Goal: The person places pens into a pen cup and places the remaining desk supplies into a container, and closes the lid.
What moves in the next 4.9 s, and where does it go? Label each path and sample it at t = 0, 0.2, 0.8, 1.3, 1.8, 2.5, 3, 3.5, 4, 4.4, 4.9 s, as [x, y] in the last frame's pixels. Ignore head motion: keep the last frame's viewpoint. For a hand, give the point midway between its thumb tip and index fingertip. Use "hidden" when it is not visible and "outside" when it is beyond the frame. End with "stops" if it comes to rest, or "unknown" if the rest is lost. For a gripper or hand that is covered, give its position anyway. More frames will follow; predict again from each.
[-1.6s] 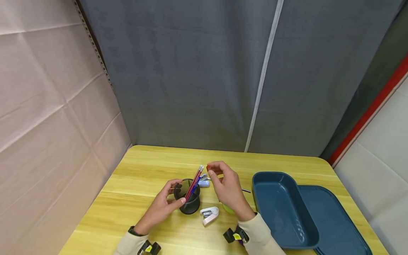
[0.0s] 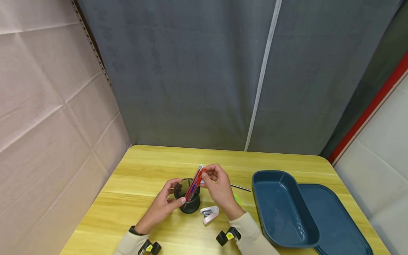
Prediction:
red pen: [199, 181] [198, 183] [195, 191] stops
black pencil with white eraser: [233, 186] [233, 186] [233, 186] [233, 186] [233, 186] [233, 186] [221, 180] [223, 181] [222, 181] [221, 177] [220, 173]
right hand: [202, 173] [202, 174] [203, 175] [208, 174] [210, 174] [213, 177] [215, 181] [216, 184] [218, 184] [218, 180] [217, 176]

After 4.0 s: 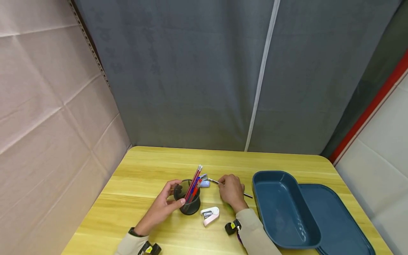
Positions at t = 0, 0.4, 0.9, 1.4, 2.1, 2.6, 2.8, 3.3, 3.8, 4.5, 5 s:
black pencil with white eraser: [220, 183] [219, 180] [218, 176] [216, 173] [219, 185] [214, 183] [212, 181] [205, 177] [199, 181] [197, 187] [196, 190]
right hand: [218, 185] [218, 181] [217, 177] [216, 174] [215, 171] [213, 170] [213, 168] [209, 163] [204, 169] [201, 178] [201, 181]

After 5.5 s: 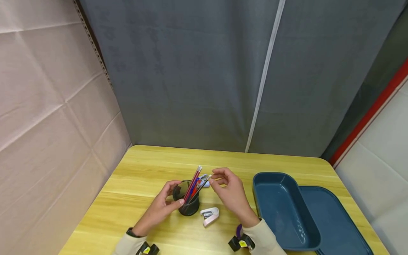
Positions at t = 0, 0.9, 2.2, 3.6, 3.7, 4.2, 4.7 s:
left hand: [182, 192] [177, 188] [204, 209] [215, 220] stops
right hand: [210, 178] [253, 187] [299, 197] [303, 202] stops

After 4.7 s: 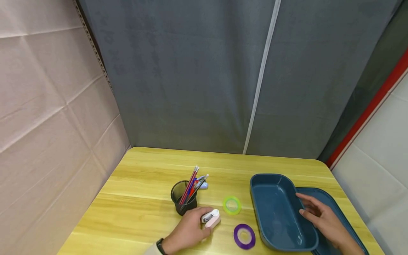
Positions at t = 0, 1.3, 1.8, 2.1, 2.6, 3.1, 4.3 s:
pale pink mini stapler: [212, 218] [238, 208] [255, 211] [262, 210] [279, 209] [292, 218] [286, 238]
left hand: [213, 222] [239, 212] [255, 215] [263, 213] [281, 213] [298, 220] [298, 219]

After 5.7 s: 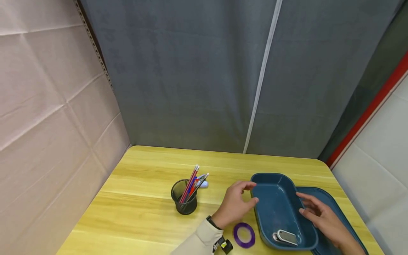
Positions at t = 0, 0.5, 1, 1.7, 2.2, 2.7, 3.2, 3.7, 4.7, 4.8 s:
light blue mini stapler: [203, 183] [203, 183] hidden hidden [217, 182] [217, 182] [217, 183] [219, 182] [229, 182] [230, 182]
left hand: [259, 193] [236, 182] [224, 178] [225, 179] [223, 178] [222, 179] [218, 180] [221, 179] [232, 178] [234, 179]

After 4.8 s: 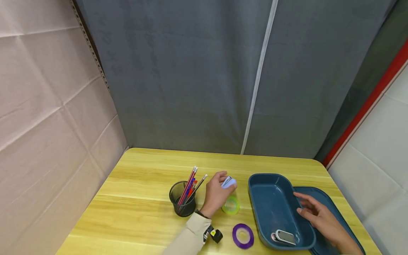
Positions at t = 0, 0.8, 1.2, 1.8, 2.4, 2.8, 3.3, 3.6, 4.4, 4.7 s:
light blue mini stapler: [229, 183] [241, 185] [251, 184] [267, 191] [280, 200] [285, 204] [286, 206] [283, 214] stops
left hand: [232, 180] [246, 184] [257, 186] [273, 192] [287, 201] [290, 205] [291, 207] [290, 204] [287, 198] [272, 193]

